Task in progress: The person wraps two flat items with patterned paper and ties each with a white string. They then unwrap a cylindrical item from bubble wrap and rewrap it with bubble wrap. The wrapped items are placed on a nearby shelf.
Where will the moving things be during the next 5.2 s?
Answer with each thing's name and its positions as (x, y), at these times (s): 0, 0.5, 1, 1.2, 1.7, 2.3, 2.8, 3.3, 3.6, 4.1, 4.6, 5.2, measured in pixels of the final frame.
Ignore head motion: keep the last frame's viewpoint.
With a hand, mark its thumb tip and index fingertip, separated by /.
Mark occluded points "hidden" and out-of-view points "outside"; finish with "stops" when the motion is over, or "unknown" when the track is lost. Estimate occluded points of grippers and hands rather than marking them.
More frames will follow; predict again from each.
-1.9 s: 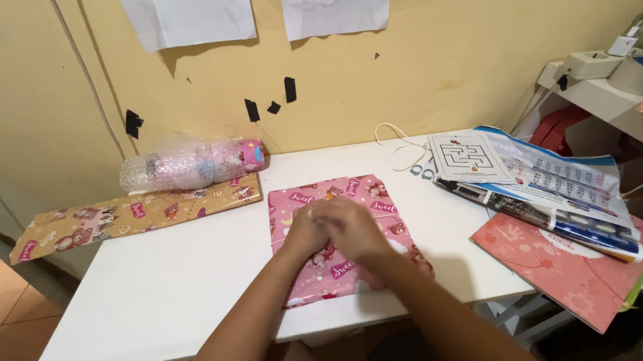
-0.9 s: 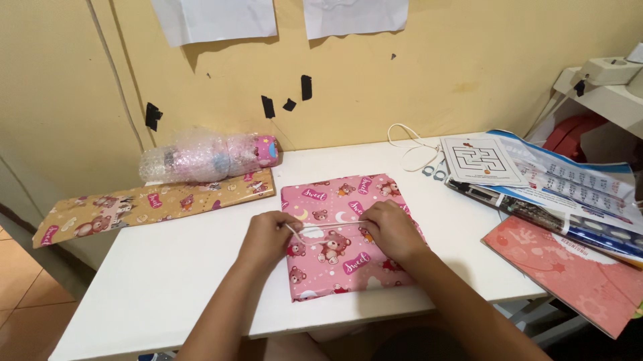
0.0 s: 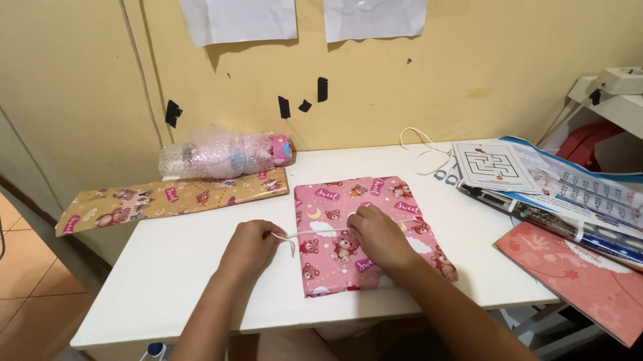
white string: (323, 232) (339, 228) (346, 233) (346, 229) (346, 225) (342, 230) (327, 235) (333, 208) (345, 219) (345, 222) (350, 224) (345, 226)
left hand: (277, 237)/(282, 235) (330, 231)/(329, 227) (334, 228)/(336, 230) (336, 226)/(337, 228) (341, 226)/(349, 221) (330, 237)/(336, 235) (299, 235)/(300, 240) (288, 200)/(296, 206) (308, 198)/(316, 203) (336, 219)/(333, 214) (345, 227)/(347, 228) (334, 221)/(331, 202)
right hand: (352, 229)/(352, 228) (356, 226)/(353, 224) (354, 233)/(350, 222) (354, 229)/(351, 225) (354, 224)/(352, 222) (347, 227)/(344, 223) (345, 233)/(346, 231) (364, 204)/(353, 207) (370, 203)/(372, 213) (352, 227)/(345, 219) (352, 229)/(356, 217) (360, 220)/(364, 209)

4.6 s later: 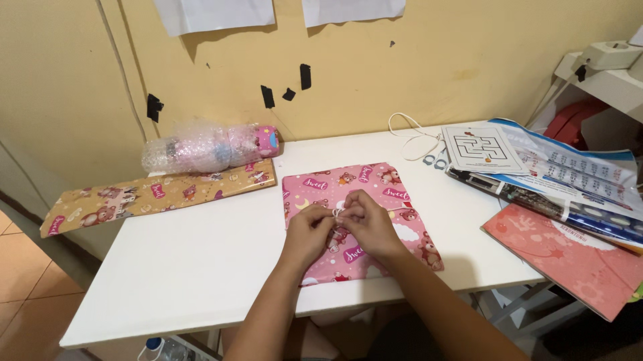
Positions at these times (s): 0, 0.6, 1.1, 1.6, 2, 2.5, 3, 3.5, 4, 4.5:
white string: (338, 215) (333, 217) (336, 218) (336, 216) (334, 223) (332, 225) (331, 219) (323, 227) (322, 227) (324, 219)
left hand: (333, 218)/(335, 219) (322, 213)/(318, 193) (319, 227)/(320, 216) (319, 229)/(325, 211) (323, 229)/(325, 224) (326, 236)/(318, 237) (314, 204)/(324, 207) (303, 203)/(304, 209) (298, 231)/(299, 216) (300, 213)/(307, 221)
right hand: (340, 219)/(344, 208) (348, 210)/(351, 199) (347, 214)/(348, 208) (343, 215)/(344, 209) (342, 218)/(341, 211) (340, 221)/(341, 214) (340, 220)/(340, 213) (339, 222)/(337, 214) (341, 227)/(342, 222) (341, 221)/(350, 221)

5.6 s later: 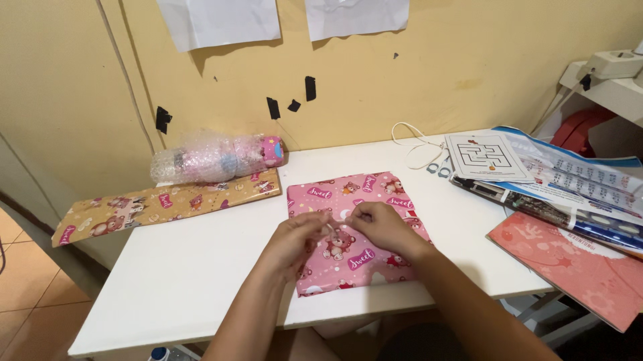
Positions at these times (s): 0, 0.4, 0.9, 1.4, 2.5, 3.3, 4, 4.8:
left hand: (324, 217)/(332, 220) (316, 207)/(325, 210) (333, 221)/(334, 217) (338, 220)/(342, 222) (341, 219)/(347, 221) (340, 221)/(344, 221) (333, 219)/(335, 220) (334, 215)/(333, 210)

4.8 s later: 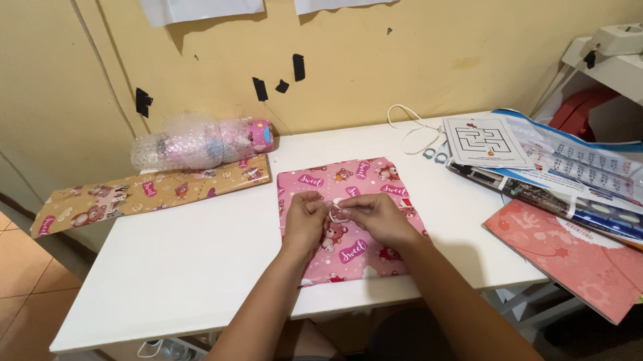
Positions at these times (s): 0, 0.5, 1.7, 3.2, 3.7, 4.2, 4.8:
left hand: (327, 204)/(327, 199) (343, 211)/(346, 213) (335, 218)/(334, 217) (342, 209)/(339, 207) (348, 217)/(338, 215) (341, 213)/(340, 209) (341, 213)/(342, 208)
right hand: (345, 214)/(337, 207) (343, 215)/(347, 208) (345, 214)/(347, 207) (349, 207)/(340, 203) (349, 210)/(343, 211) (352, 214)/(349, 214) (350, 208)/(345, 206)

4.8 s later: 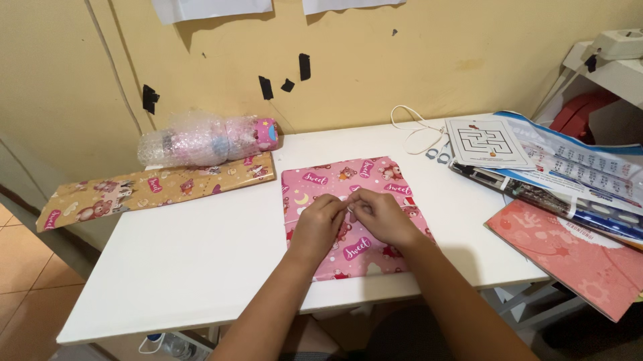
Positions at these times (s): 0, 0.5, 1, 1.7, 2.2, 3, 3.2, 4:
pink teddy-bear wrapped package: (353, 220) (353, 220) (353, 220) (353, 220) (352, 217) (563, 119) outside outside
white string: (350, 207) (347, 204) (346, 205) outside stops
left hand: (345, 210)/(345, 205) (342, 209)/(335, 206) (336, 208)/(329, 202) (321, 203)/(308, 194) (289, 201)/(286, 210) (423, 57)/(441, 78) (572, 15)/(559, 54) outside
right hand: (353, 205)/(348, 203) (352, 207)/(351, 203) (360, 205)/(362, 200) (379, 193)/(380, 196) (400, 197)/(416, 206) (630, 122)/(589, 124) outside outside

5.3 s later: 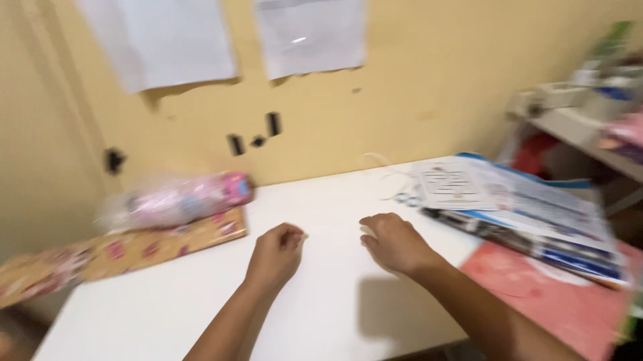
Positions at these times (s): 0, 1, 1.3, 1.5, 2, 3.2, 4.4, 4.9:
coral pink book: (548, 296) (548, 296) (548, 296) (548, 296) (548, 296) (569, 271) (488, 222) (392, 238)
blue and white calendar: (527, 221) (527, 221) (527, 221) (527, 221) (494, 244) (451, 246) (452, 305) (540, 283)
left hand: (299, 235)/(301, 237) (264, 263)/(268, 253) (317, 245)/(320, 236) (363, 243)/(368, 235) (433, 241)/(435, 246) (390, 236)/(388, 218) (421, 228)/(428, 213) (336, 212)/(352, 214)
right hand: (364, 238)/(362, 224) (381, 240)/(388, 234) (453, 242)/(464, 230) (495, 245)/(506, 227) (444, 255)/(446, 253) (600, 257)/(591, 250) (569, 220)/(543, 206) (439, 215)/(422, 211)

